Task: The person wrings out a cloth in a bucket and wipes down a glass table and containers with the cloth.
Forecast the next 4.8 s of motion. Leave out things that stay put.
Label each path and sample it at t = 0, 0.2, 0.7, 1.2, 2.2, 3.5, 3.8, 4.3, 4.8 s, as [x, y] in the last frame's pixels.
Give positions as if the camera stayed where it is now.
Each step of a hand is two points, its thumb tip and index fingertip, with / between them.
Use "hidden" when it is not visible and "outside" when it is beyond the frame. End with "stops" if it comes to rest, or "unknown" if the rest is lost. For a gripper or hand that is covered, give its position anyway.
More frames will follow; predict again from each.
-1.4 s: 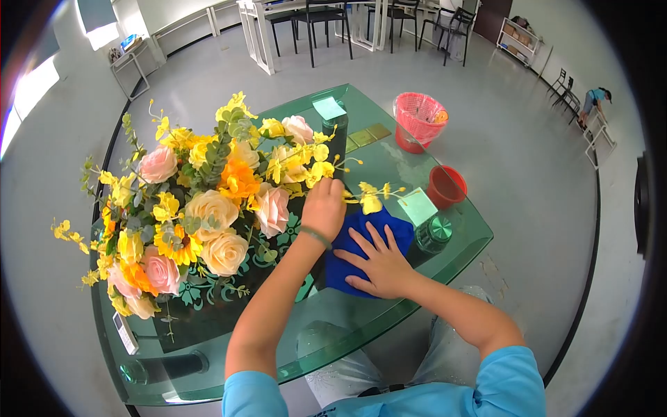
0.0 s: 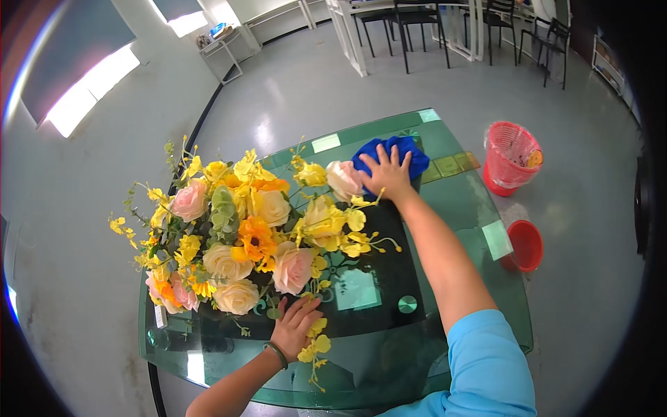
blue cloth: [392, 161] [367, 152] [373, 133] [386, 128] [387, 285] [417, 288] [410, 289] [344, 316] [329, 320]
artificial flower arrangement: [248, 231] [248, 231] [248, 231] [248, 231] [248, 231] [248, 231] [258, 224] [275, 212] [292, 200]
right hand: [359, 175]/[364, 155] [340, 169]/[345, 149] [350, 140]/[357, 125] [364, 134]/[370, 120] [375, 311]/[360, 283] [399, 312]/[392, 284] [391, 321]/[382, 288] [326, 331]/[325, 307] [309, 331]/[312, 306]

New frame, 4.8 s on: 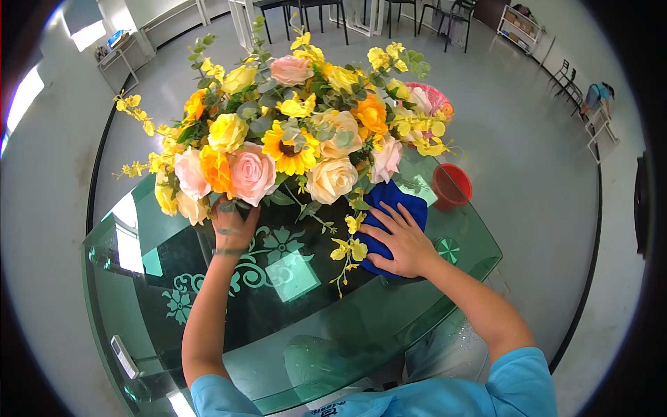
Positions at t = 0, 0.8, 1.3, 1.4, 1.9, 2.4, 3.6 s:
blue cloth: [393, 228] [401, 247] [404, 246] [404, 245] [405, 242] [394, 267] [278, 267]
artificial flower arrangement: [290, 133] [301, 121] [311, 127] [311, 127] [318, 120] [300, 118] [300, 118]
left hand: [254, 204]/[239, 188] [303, 193]/[298, 184] [269, 173]/[276, 109] [280, 166]/[296, 105] [295, 110]/[299, 99] [340, 220]/[347, 184] [299, 273]/[295, 245]
right hand: [371, 258]/[364, 227] [380, 274]/[377, 246] [384, 275]/[380, 247] [384, 275]/[381, 247] [384, 271]/[382, 242] [370, 291]/[372, 263] unknown

